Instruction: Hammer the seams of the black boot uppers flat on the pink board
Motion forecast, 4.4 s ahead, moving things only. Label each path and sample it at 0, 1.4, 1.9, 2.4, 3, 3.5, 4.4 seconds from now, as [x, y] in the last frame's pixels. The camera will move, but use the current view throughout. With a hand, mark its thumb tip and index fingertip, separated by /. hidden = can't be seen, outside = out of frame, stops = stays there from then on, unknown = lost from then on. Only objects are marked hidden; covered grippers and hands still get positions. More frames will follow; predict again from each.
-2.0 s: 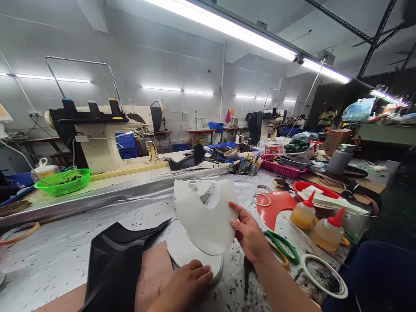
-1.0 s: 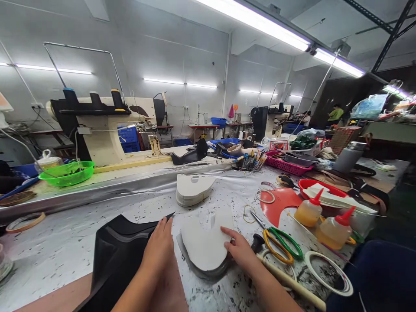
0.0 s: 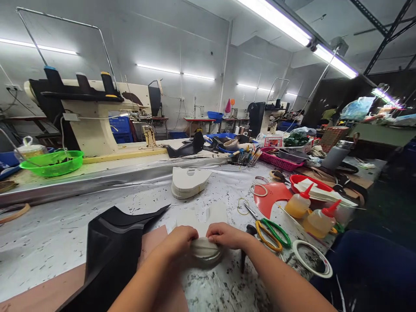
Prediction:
white U-shaped lining piece: [203, 231] [202, 230] [223, 193] outside outside outside outside
black boot upper: [114, 255] [114, 255] [114, 255] [106, 281] [110, 296] [112, 301] [107, 288]
left hand: [190, 243]/[198, 246] [204, 275]/[206, 256] [205, 261]/[197, 230] outside outside outside outside
right hand: [210, 240]/[207, 245] [203, 228]/[205, 231] [228, 233]/[227, 232] outside outside outside outside

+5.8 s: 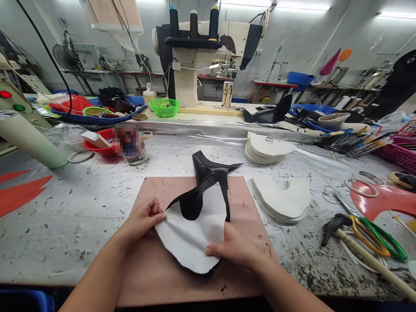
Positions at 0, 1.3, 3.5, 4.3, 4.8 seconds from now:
white U-shaped lining piece: [194, 236] [197, 235] [200, 235] [191, 242] [201, 242]
black boot upper: [207, 186] [207, 190] [210, 192] [210, 195] [210, 199]
left hand: [167, 213]/[154, 214] outside/[207, 249] [222, 254]/[219, 261] [220, 282]/[222, 243] [191, 262]/[195, 233]
right hand: [206, 253]/[203, 231] [210, 251]/[205, 237] [221, 200]/[224, 198] [206, 235]/[204, 205] [204, 281]/[196, 268]

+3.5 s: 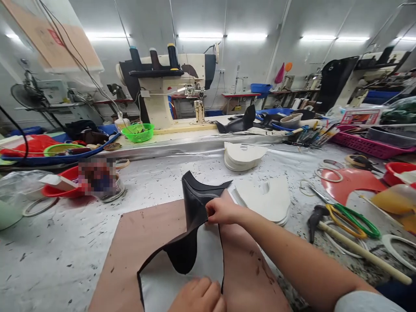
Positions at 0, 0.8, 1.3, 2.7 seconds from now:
white U-shaped lining piece: [188, 276] [177, 290] [189, 286] [182, 287]
black boot upper: [196, 217] [196, 222] [195, 228] [189, 226]
left hand: [216, 295]/[215, 304] outside/[210, 283] outside/[179, 278] outside/[192, 311]
right hand: [207, 225]/[209, 222] [194, 275]/[190, 235] outside outside

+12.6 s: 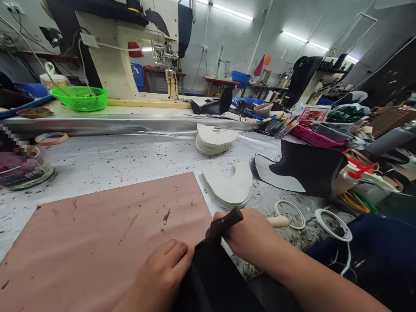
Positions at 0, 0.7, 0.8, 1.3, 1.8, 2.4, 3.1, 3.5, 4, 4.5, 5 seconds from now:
black boot upper: [211, 282] [205, 286] [204, 289] [203, 293] [198, 304] outside outside outside outside outside outside
hammer with wooden handle: [239, 224] [229, 227] [229, 226] [232, 226] [222, 234] [221, 232] [213, 235] [213, 237] [207, 246] [197, 249] [187, 264]
left hand: [185, 258]/[196, 262] [182, 252]/[189, 257] [181, 253]/[188, 260] [180, 257]/[188, 263] [173, 272]/[184, 278] [169, 270]/[180, 275] [161, 293]/[174, 294] outside/[171, 304] outside outside outside
right hand: [225, 229]/[220, 232] [215, 232]/[211, 234] [215, 232]/[212, 234] [212, 234]/[206, 235] [208, 239]/[203, 246] [203, 242]/[198, 249] [190, 247]/[188, 256] [188, 250]/[185, 257] [184, 272]/[176, 280] [158, 289]/[149, 293] [139, 305]/[133, 308]

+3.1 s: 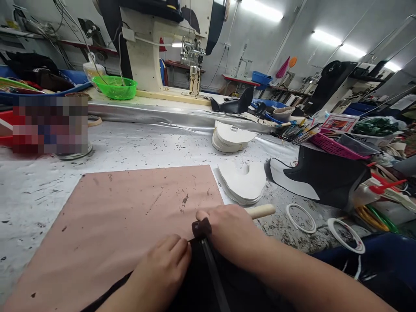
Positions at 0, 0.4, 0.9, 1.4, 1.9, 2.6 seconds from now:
black boot upper: [207, 281] [195, 285] [168, 310] outside outside outside
hammer with wooden handle: [222, 221] [221, 224] [211, 234] [195, 240] [180, 253] [168, 259]
left hand: [182, 252]/[191, 256] [171, 268]/[189, 262] [131, 283]/[138, 270] [109, 291]/[129, 292] [100, 295]/[114, 302] [96, 306]/[112, 306]
right hand: [208, 221]/[205, 229] [207, 223]/[203, 229] [201, 240]/[193, 245] [180, 248]/[172, 250] [164, 258]/[158, 260] [147, 266]/[143, 275]

